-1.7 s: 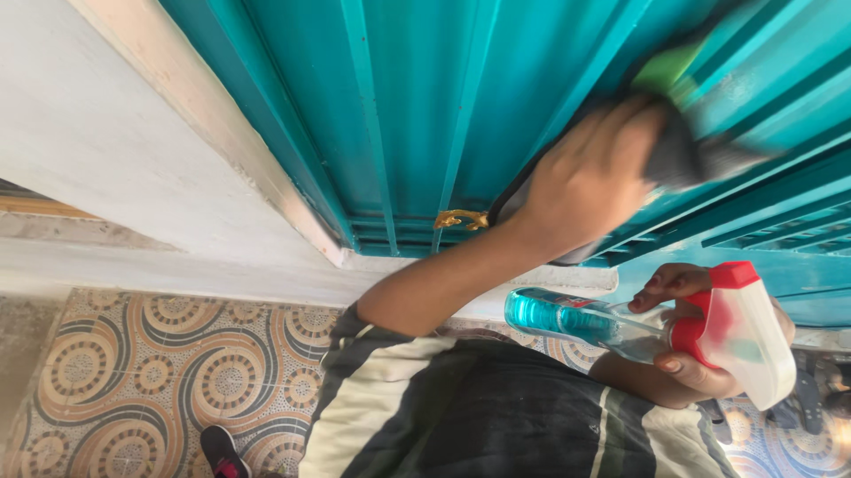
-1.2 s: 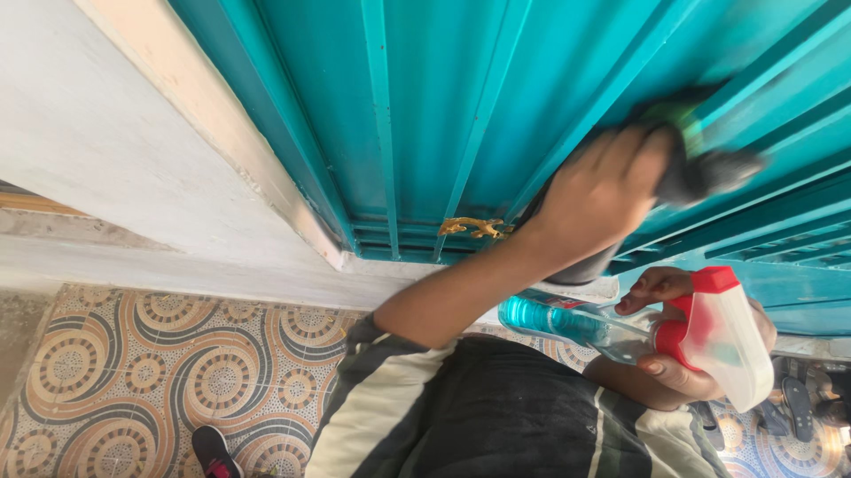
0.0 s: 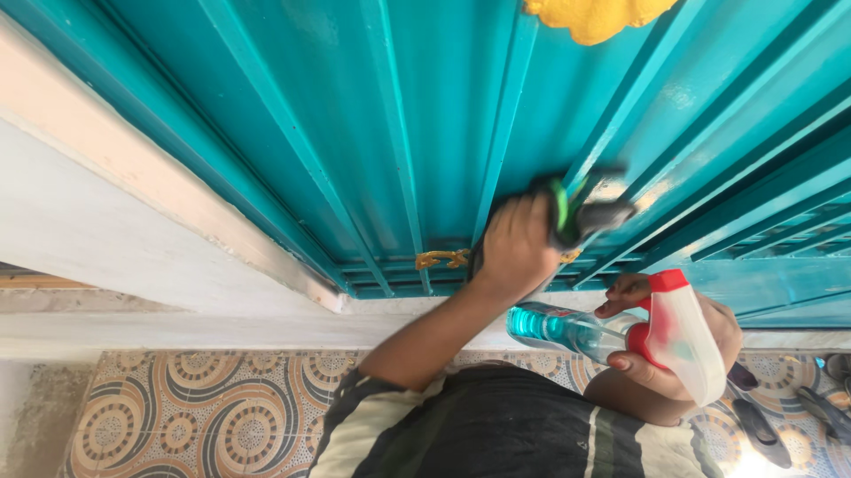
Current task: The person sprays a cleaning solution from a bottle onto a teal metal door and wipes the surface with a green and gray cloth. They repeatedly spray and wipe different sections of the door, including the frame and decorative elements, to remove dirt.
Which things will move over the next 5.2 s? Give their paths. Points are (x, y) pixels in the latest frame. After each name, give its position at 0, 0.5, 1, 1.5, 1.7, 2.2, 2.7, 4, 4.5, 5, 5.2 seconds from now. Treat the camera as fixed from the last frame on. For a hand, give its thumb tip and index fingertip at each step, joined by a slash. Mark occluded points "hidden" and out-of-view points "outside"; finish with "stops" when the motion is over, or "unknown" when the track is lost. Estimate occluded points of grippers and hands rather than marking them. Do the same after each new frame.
green and gray cloth: (561, 215) (629, 128) (584, 196) (577, 191) (610, 159) (556, 210) (534, 209) outside outside outside outside
spray bottle of blue cleaner: (622, 339) (619, 344) (631, 331) (613, 337) (597, 334) (584, 338) (624, 365) (588, 338) (566, 338) (564, 331) (553, 324)
left hand: (559, 210)/(545, 185) (609, 142)/(594, 86) (581, 191)/(559, 162) (591, 188)/(555, 147) (624, 159)/(584, 112) (562, 209)/(533, 180) (533, 208)/(521, 179) outside outside outside unknown
right hand: (607, 358)/(629, 290) (610, 369)/(624, 295) (620, 354)/(638, 282) (609, 363)/(618, 291) (589, 357)/(597, 291) (569, 362)/(581, 295) (625, 397)/(643, 317) (585, 361)/(593, 291) (560, 356)/(565, 290) (553, 346)/(559, 282) (542, 340)/(548, 279)

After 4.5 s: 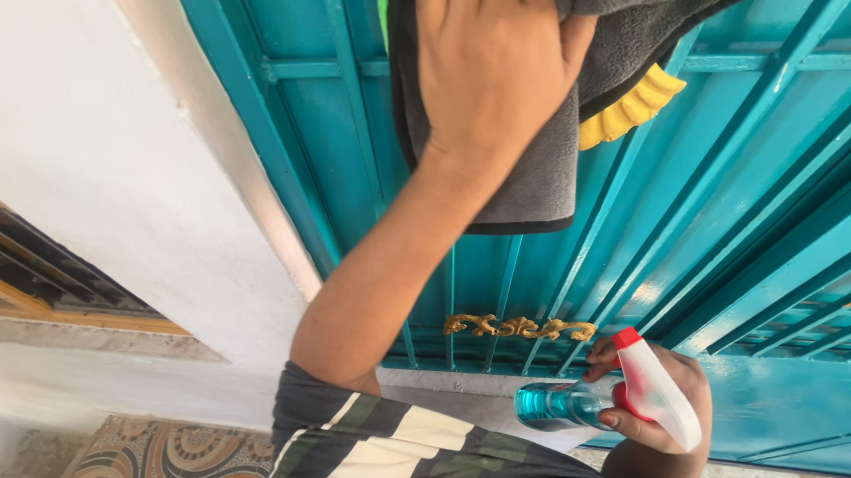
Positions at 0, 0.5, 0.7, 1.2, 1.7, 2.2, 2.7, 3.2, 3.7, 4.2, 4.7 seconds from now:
green and gray cloth: (545, 100) (544, 78) (552, 51) (423, 120) (423, 75) (434, 126) (364, 106) (399, 123) (388, 130) (395, 122) (468, 135)
spray bottle of blue cleaner: (609, 400) (607, 393) (596, 388) (591, 376) (575, 371) (574, 373) (578, 380) (577, 382) (567, 383) (574, 386) (577, 395)
left hand: outside/(536, 12) (587, 11)/outside outside (429, 96)/(349, 35) outside (458, 116)/(414, 56) outside (405, 56)/outside (389, 72)/(309, 28) (377, 58)/(304, 32) (497, 106)/(445, 15)
right hand: (604, 416)/(606, 357) (598, 405)/(601, 349) (586, 402)/(590, 348) (587, 384)/(586, 332) (569, 386)/(568, 335) (569, 392)/(563, 334) (580, 398)/(572, 339) (572, 398)/(568, 343) (563, 403)/(556, 351) (569, 406)/(564, 349) (572, 415)/(570, 357)

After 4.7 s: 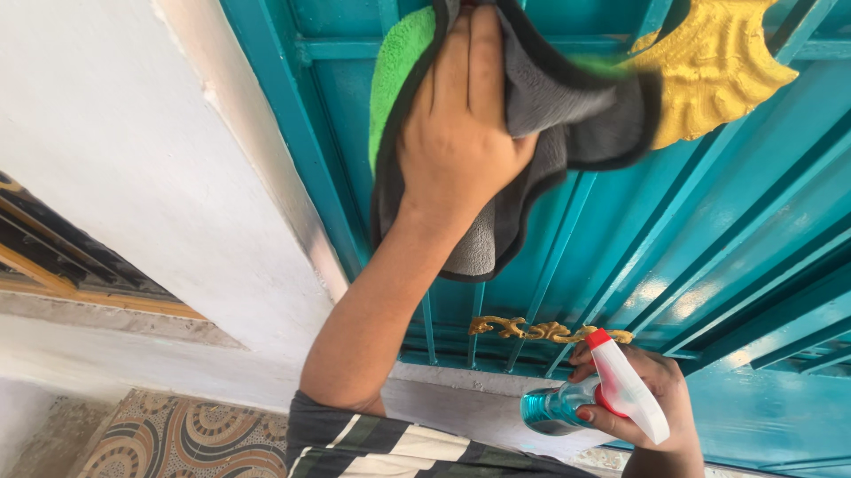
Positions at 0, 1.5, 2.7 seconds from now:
green and gray cloth: (499, 126) (505, 136) (516, 125)
spray bottle of blue cleaner: (592, 397) (598, 401) (600, 416)
left hand: (530, 98)/(485, 1) (576, 74)/(601, 3) (588, 84)/outside
right hand: (585, 416)/(586, 359) (589, 428)/(588, 370) (593, 440)/(591, 381)

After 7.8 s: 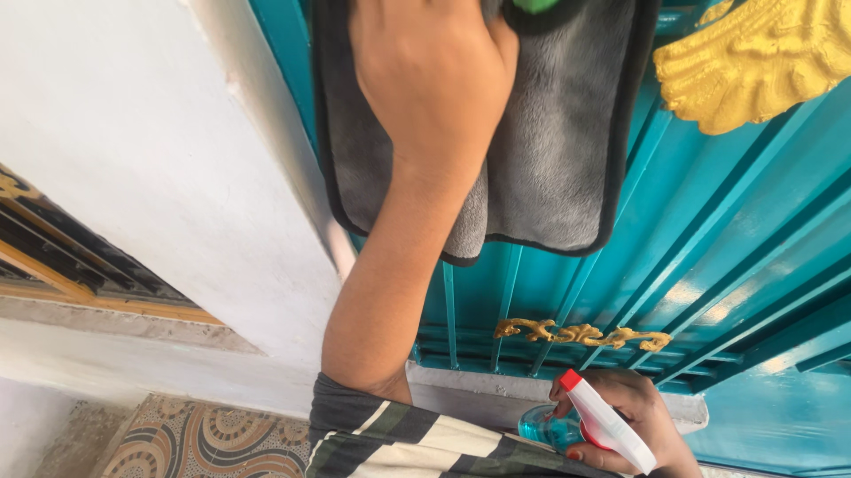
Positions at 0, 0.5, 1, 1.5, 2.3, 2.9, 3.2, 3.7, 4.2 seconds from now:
green and gray cloth: hidden (494, 127) (478, 157) (485, 152) (479, 151) (488, 149) (477, 162) (473, 201) (475, 278)
spray bottle of blue cleaner: (582, 426) (583, 429) (581, 436) (578, 437) (563, 454) (541, 463) (537, 469) (530, 472) (528, 472)
right hand: (574, 454)/(562, 397) (575, 459)/(561, 400) (573, 470)/(561, 411) (573, 467)/(566, 416) outside/(542, 432) outside/(521, 451) outside/(514, 452) outside/(506, 450) outside/(503, 450)

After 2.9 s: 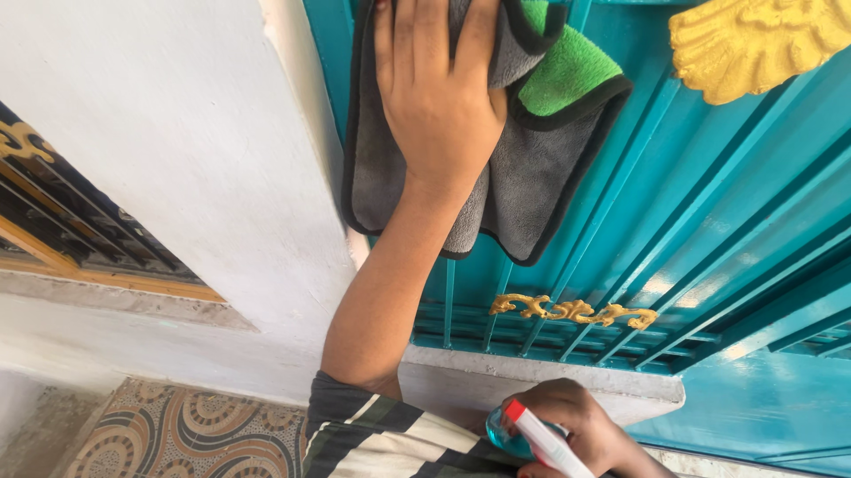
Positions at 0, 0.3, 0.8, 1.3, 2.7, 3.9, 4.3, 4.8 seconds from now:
green and gray cloth: (485, 130) (475, 143) (469, 182) (469, 261) (520, 265) (554, 203) (508, 312) (551, 191)
spray bottle of blue cleaner: (532, 438) (528, 444) (521, 447) (519, 447) (630, 375) (582, 378) (579, 375) (572, 378)
left hand: (476, 53)/outside (460, 76)/(474, 12) (483, 142)/(477, 104) (479, 233)/(471, 210) (512, 247)/(489, 208) (553, 146)/(501, 114) (517, 286)/(473, 262) (554, 143)/(491, 109)
right hand: (526, 474)/(512, 427) outside/(505, 429) outside/(498, 427) outside/(495, 427) (636, 399)/(643, 369) (577, 390)/(568, 353) (581, 383)/(574, 349) (569, 389)/(563, 358)

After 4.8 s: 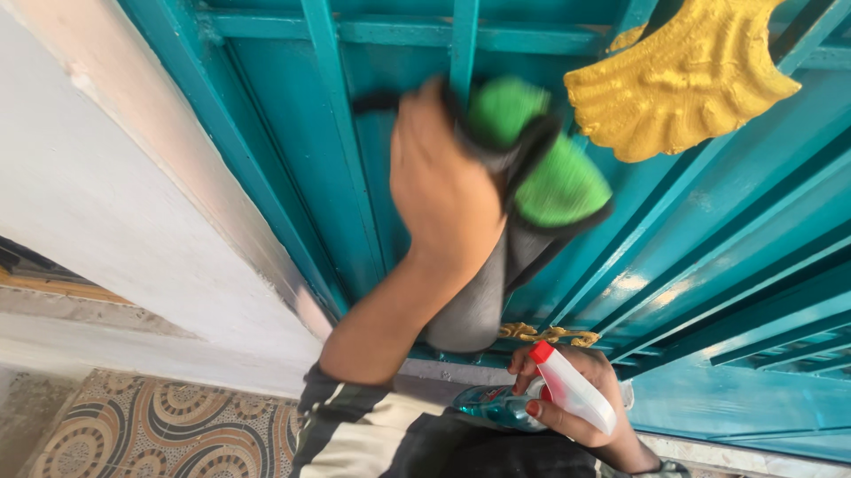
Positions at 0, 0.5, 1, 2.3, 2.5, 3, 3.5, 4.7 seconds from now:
green and gray cloth: (508, 199) (488, 282) (468, 313) (481, 296) (507, 229) (467, 304) (461, 323) (480, 304)
spray bottle of blue cleaner: (535, 397) (560, 391) (558, 400) (565, 409) (567, 412) (554, 406) (544, 407) (537, 401)
left hand: (513, 142)/(435, 103) (514, 253)/(443, 209) (495, 298)/(436, 258) (470, 275)/(447, 238) (479, 196)/(454, 147) (489, 293)/(437, 250) (460, 307)/(434, 280) (506, 298)/(452, 253)
right hand: (530, 408)/(526, 374) (558, 399)/(557, 363) (558, 416)/(553, 381) (564, 424)/(561, 389) (567, 427)/(563, 388) (549, 419)/(547, 387) (538, 421)/(536, 395) (531, 418)/(528, 389)

